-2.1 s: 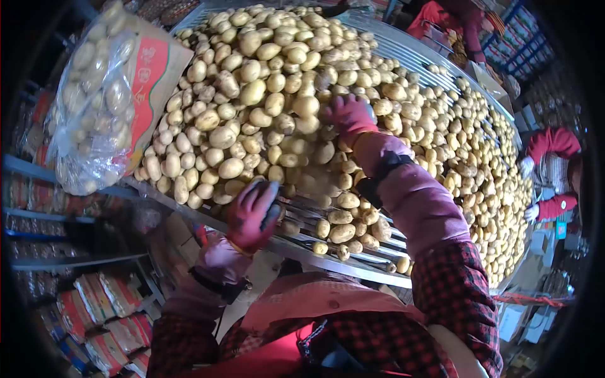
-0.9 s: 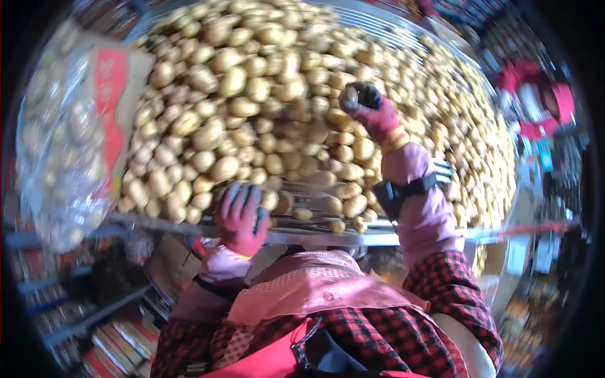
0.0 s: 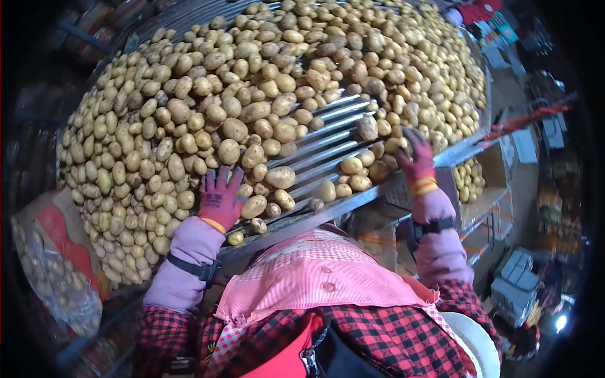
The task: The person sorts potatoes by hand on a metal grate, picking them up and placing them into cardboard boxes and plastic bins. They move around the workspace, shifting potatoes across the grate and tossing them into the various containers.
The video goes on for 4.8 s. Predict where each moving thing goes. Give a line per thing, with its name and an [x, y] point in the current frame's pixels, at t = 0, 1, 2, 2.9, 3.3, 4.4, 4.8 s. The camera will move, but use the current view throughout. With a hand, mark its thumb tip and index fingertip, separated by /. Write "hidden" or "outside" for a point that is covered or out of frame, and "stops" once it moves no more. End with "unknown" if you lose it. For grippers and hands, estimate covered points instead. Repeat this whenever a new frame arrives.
left hand: [241, 202]/[239, 171] [332, 158]/[326, 111] [237, 198]/[213, 177] [265, 192]/[244, 166] [221, 251]/[192, 234] [309, 195]/[310, 142] [356, 126]/[371, 85]
right hand: [398, 152]/[405, 129] [345, 193]/[327, 161] [210, 147]/[199, 143] [269, 69]/[256, 52] [259, 72]/[258, 57] [366, 165]/[358, 139] [398, 119]/[383, 101]

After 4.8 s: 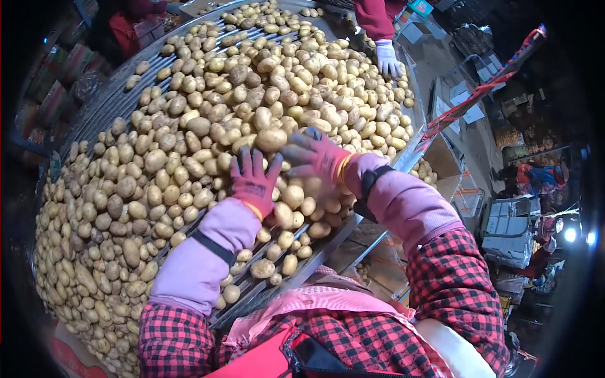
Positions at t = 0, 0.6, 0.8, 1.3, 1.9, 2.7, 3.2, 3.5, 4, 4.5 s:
left hand: [276, 202]/[276, 156] [260, 103]/[246, 72] [271, 104]/[254, 72] [243, 272]/[224, 223] [248, 207]/[247, 166] [275, 238]/[285, 203] [296, 127]/[304, 100] [258, 105]/[258, 76] [158, 229]/[128, 205] [235, 327]/[206, 304]
right hand: [315, 182]/[291, 175] [312, 71]/[303, 53] [357, 98]/[356, 73] [346, 167]/[351, 141] [377, 131]/[374, 113] [322, 232]/[302, 200] [343, 97]/[327, 78] [349, 93]/[349, 71] [330, 127]/[327, 102] [233, 229]/[210, 208]

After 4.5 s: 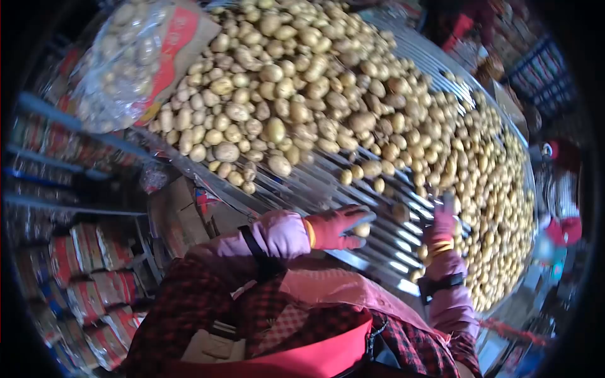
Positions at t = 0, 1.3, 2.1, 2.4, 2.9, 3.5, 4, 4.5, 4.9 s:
left hand: [356, 245]/[371, 212] [252, 57]/[234, 40] [357, 172]/[360, 151] [443, 187]/[429, 163] [236, 167]/[223, 140] [199, 125]/[180, 111] [315, 154]/[298, 124] [401, 212]/[417, 184] [291, 188]/[293, 158]
right hand: [419, 215]/[432, 192] [261, 36]/[255, 24] [381, 117]/[377, 103] [448, 176]/[446, 163] [411, 211]/[416, 192] [211, 137]/[202, 113] [332, 163]/[332, 148] [468, 209]/[479, 198] [443, 168]/[440, 151]

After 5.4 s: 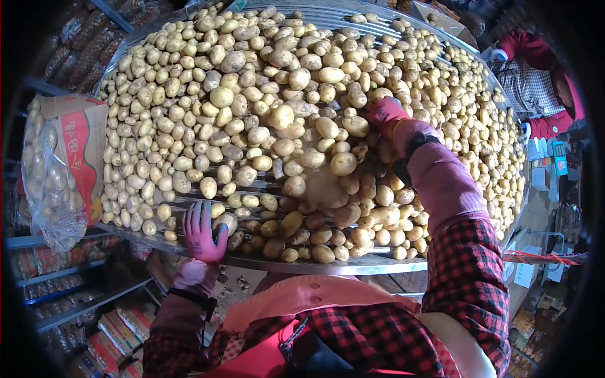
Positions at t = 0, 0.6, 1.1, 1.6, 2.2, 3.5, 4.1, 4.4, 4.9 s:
small yellow potato: [380, 95] [443, 201] hidden hidden hidden hidden hidden hidden hidden
round tan potato: hidden hidden hidden hidden [380, 97] [460, 329] [420, 361] [381, 367] hidden
long tan potato: hidden hidden hidden hidden hidden [390, 219] [390, 219] [390, 219] [391, 188]
left hand: [224, 229]/[207, 203] [233, 210]/[225, 184] [368, 175]/[378, 154] [242, 197]/[237, 162] unknown
right hand: [374, 117]/[363, 112] [446, 211]/[443, 185] [395, 326]/[410, 319] [383, 162]/[383, 143] [380, 124]/[379, 109] [448, 319]/[471, 320] [415, 369]/[421, 361] [379, 365]/[388, 371] [382, 215]/[386, 193]

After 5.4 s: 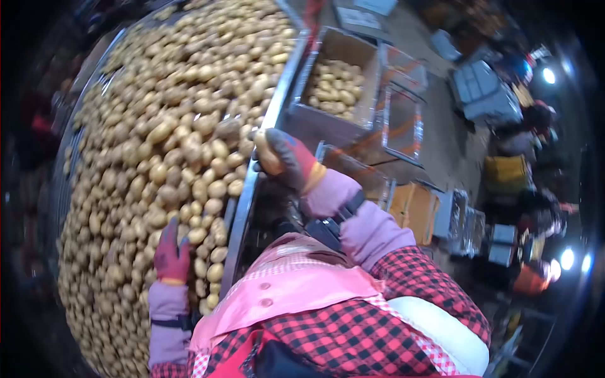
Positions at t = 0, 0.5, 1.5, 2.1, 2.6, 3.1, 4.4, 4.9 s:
large oval potato: hidden [187, 151] [177, 124] [355, 126] hidden hidden hidden hidden
long yellow potato: [161, 131] [161, 131] [161, 131] [161, 131] [161, 131] [161, 131] [161, 131] [158, 145]
left hand: [188, 242]/[175, 220] [158, 234]/[149, 214] [155, 253]/[136, 238] [152, 252]/[138, 239] [159, 250]/[140, 238] [161, 252]/[139, 238] [163, 250]/[143, 235] [162, 251]/[139, 238]
right hand: [278, 127]/[258, 137] [300, 112]/[310, 90] [197, 87]/[169, 113] [367, 109]/[354, 111] [316, 79]/[323, 65] [177, 75]/[167, 90] [397, 94]/[396, 91] [145, 139]/[142, 139]

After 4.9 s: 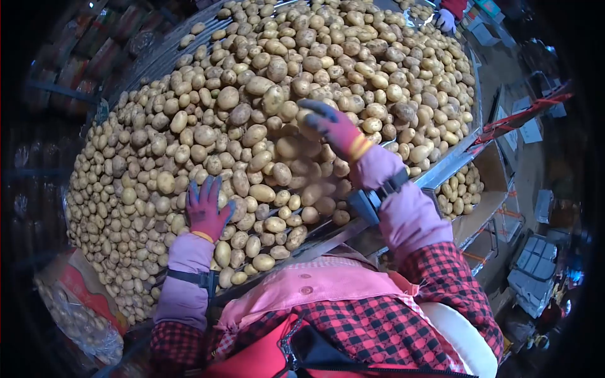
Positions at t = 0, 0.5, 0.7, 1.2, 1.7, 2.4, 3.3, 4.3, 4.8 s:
left hand: [230, 206]/[218, 179] [225, 205]/[219, 180] [226, 206]/[219, 179] [226, 205]/[218, 178] [226, 203]/[218, 178] [233, 204]/[218, 178] [283, 123]/[272, 86] [287, 246]/[298, 221] [256, 250]/[225, 208]
right hand: [307, 114]/[299, 105] [466, 159]/[473, 150] [404, 115]/[412, 94] [387, 105]/[398, 92] [353, 94]/[351, 86] [331, 115]/[352, 78] [402, 162]/[405, 140] [441, 290]/[449, 287] [286, 192]/[266, 179]

